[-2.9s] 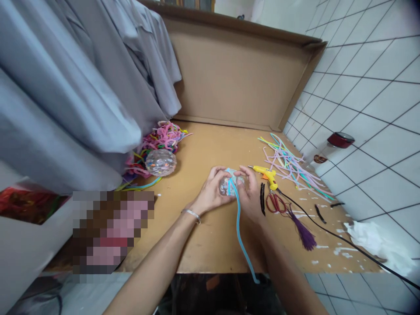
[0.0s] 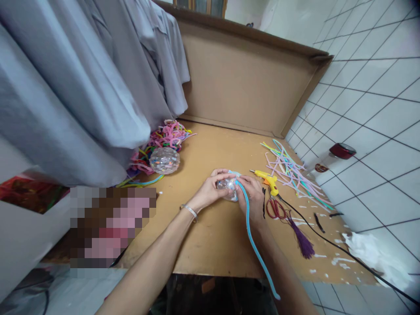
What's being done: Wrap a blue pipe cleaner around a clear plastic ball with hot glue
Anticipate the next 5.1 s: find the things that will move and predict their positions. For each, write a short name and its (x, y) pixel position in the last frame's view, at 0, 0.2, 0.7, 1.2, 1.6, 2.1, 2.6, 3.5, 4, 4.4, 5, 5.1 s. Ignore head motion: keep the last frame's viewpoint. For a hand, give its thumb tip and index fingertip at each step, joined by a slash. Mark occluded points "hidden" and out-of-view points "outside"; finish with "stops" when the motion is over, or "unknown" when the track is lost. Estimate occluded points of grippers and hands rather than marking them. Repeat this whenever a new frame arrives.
blue pipe cleaner: (248, 224) (251, 223) (251, 227) (255, 223) (253, 223) (252, 221) (251, 222) (265, 215) (256, 220) (257, 220) (264, 217) (268, 212)
left hand: (233, 192)/(235, 177) (233, 192)/(235, 177) (232, 193)/(235, 177) (233, 192)/(235, 176) (232, 190)/(235, 177) (231, 189)/(235, 175) (239, 202)/(236, 176) (235, 198)/(235, 175) stops
right hand: (238, 186)/(234, 179) (237, 185)/(234, 179) (235, 182)/(232, 180) (235, 182)/(233, 179) (236, 181)/(233, 179) (235, 183)/(238, 177) (235, 183)/(236, 181) (243, 180)/(236, 181) (240, 180)/(235, 179) (239, 179)/(234, 180) (245, 188)/(241, 186) (245, 189)/(240, 187)

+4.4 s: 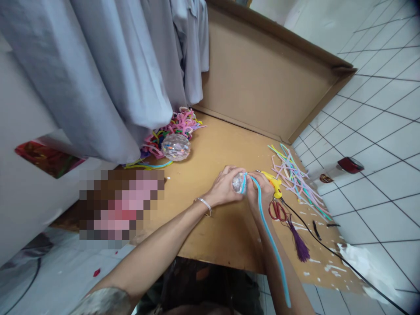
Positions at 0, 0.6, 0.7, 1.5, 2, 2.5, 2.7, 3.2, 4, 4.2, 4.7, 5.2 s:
blue pipe cleaner: (262, 219) (270, 217) (274, 212) (258, 216) (272, 190) (261, 200) (267, 196) (277, 200) (267, 193) (280, 204) (271, 191) (258, 206)
yellow hot glue gun: (275, 182) (275, 182) (275, 182) (275, 182) (271, 178) (281, 171) (276, 169) (267, 169) stops
left hand: (241, 195)/(246, 172) (241, 195)/(244, 172) (241, 195)/(243, 172) (240, 192)/(241, 170) (240, 187)/(235, 166) (238, 186)/(232, 165) (240, 186)/(233, 165) (243, 187)/(237, 166) (240, 191)/(237, 167) (243, 191)/(238, 167) stops
right hand: (250, 176)/(244, 177) (255, 186)/(250, 184) (256, 187)/(250, 184) (249, 187)/(244, 183) (267, 180)/(275, 186) (277, 177)/(286, 176) (274, 176)/(279, 173) (265, 176)/(270, 173) stops

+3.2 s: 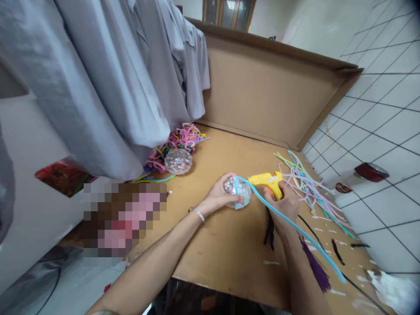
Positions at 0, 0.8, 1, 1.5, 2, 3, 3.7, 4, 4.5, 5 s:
blue pipe cleaner: (281, 215) (271, 207) (285, 220) (274, 205) (260, 222) (269, 222) (265, 223) (268, 221) (270, 215) (267, 222)

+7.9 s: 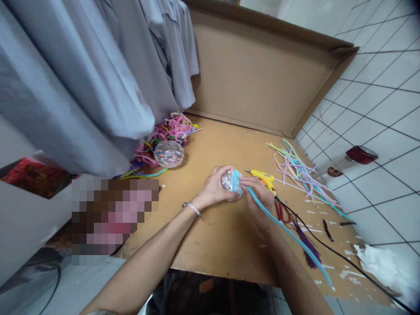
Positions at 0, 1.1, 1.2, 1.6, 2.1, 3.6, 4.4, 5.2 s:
clear faceted plastic ball: (232, 182) (232, 183) (232, 183) (232, 182) (231, 181) (234, 186) (229, 176) (250, 193)
blue pipe cleaner: (270, 216) (270, 213) (270, 213) (269, 215) (263, 216) (255, 220) (161, 158) (242, 230)
left hand: (237, 196)/(234, 170) (236, 196)/(235, 170) (236, 195)/(234, 170) (237, 196)/(234, 170) (237, 197)/(234, 170) (241, 201)/(240, 176) (220, 173)/(229, 162) (240, 208)/(246, 211)
right hand: (244, 187)/(238, 185) (242, 187)/(236, 187) (241, 187)/(236, 187) (240, 188)/(234, 187) (240, 188)/(234, 187) (242, 186)/(235, 185) (253, 182)/(256, 170) (280, 180)/(248, 176)

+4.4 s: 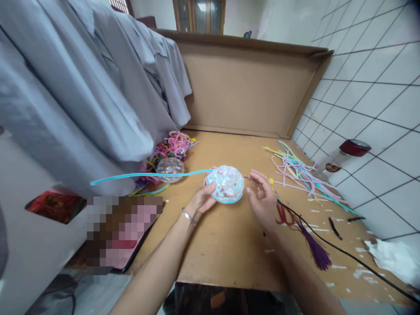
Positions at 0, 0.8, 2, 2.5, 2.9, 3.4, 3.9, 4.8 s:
clear faceted plastic ball: (225, 184) (247, 198) (251, 202) (251, 203) (249, 201) (248, 199) (244, 196) (240, 198)
blue pipe cleaner: (161, 175) (244, 236) (250, 239) (249, 239) (247, 237) (246, 235) (242, 234) (231, 235)
left hand: (215, 182)/(225, 170) (240, 214)/(246, 216) (250, 219)/(254, 216) (249, 219)/(255, 215) (245, 216)/(251, 210) (246, 215)/(250, 207) (247, 212)/(247, 200) (245, 212)/(242, 189)
right hand: (249, 187)/(250, 175) (272, 182)/(244, 182) (266, 176)/(243, 186) (271, 180)/(248, 184) (269, 187)/(248, 186) (268, 188)/(247, 184) (263, 185)/(244, 180) (252, 190)/(240, 183)

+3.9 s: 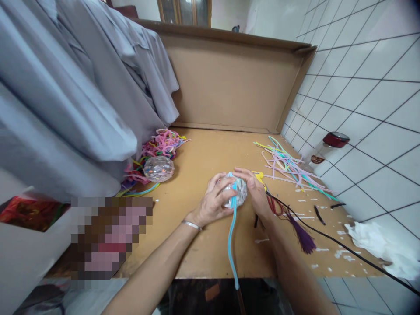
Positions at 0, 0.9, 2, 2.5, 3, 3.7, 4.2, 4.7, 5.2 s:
blue pipe cleaner: (232, 227) (221, 229) (222, 224) (222, 226) stops
left hand: (237, 206)/(237, 194) (235, 206)/(232, 184) (235, 208)/(229, 178) (235, 207)/(231, 180) stops
right hand: (250, 179)/(233, 175) (240, 184)/(229, 178) (237, 183)/(229, 182) (236, 184)/(228, 183) (236, 184)/(228, 183) (237, 184)/(229, 185) (243, 179)/(232, 181) stops

